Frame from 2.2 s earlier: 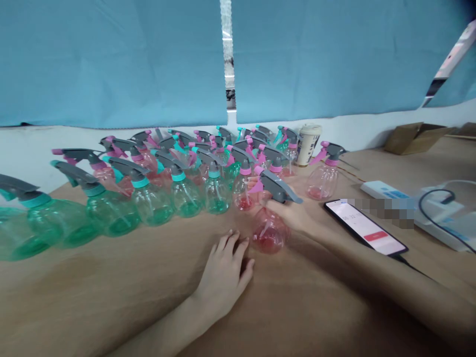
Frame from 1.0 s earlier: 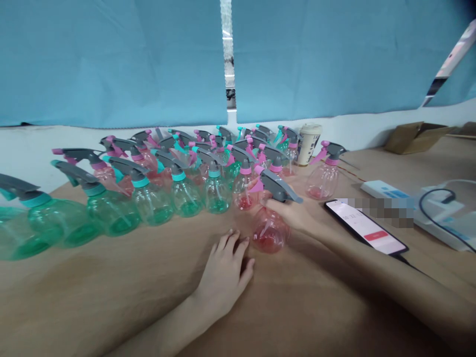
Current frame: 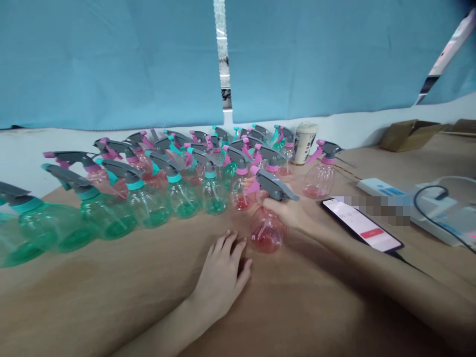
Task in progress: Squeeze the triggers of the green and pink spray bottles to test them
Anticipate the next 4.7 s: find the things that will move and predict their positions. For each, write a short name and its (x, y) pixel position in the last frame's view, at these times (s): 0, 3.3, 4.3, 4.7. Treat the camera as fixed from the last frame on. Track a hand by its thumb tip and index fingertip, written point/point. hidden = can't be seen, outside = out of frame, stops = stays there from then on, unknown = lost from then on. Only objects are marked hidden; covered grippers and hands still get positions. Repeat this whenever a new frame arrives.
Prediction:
pink spray bottle: (269, 216) (295, 175) stops
pink spray bottle: (321, 174) (360, 174) (271, 255) (271, 245)
left hand: (246, 260)/(247, 243) (302, 226)/(298, 203) (260, 285)/(254, 242) (252, 279)/(251, 248)
right hand: (263, 200)/(269, 200) (352, 167)/(354, 166) (259, 235)/(255, 221) (265, 227)/(265, 225)

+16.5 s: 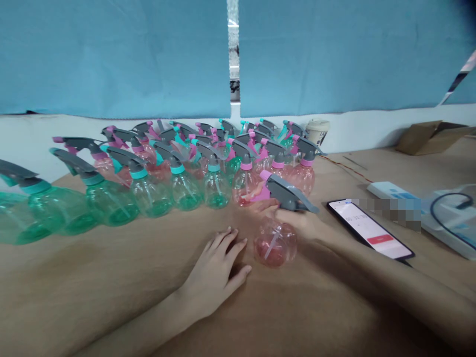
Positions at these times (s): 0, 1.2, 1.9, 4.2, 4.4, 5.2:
pink spray bottle: (277, 228) hidden (276, 228) (329, 174) stops

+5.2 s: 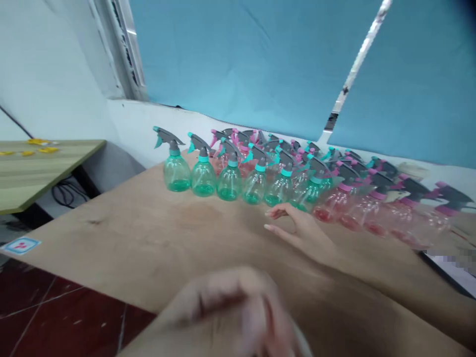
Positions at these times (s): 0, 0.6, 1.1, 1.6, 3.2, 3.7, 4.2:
green spray bottle: (176, 167) (176, 167) (174, 173) (175, 203) (409, 237) stops
right hand: (272, 228)/(271, 215) (199, 203)/(200, 197) (185, 197)/(186, 193) (180, 202)/(192, 176) (390, 221)/(380, 203) (399, 221)/(398, 220) (391, 220)/(384, 206)

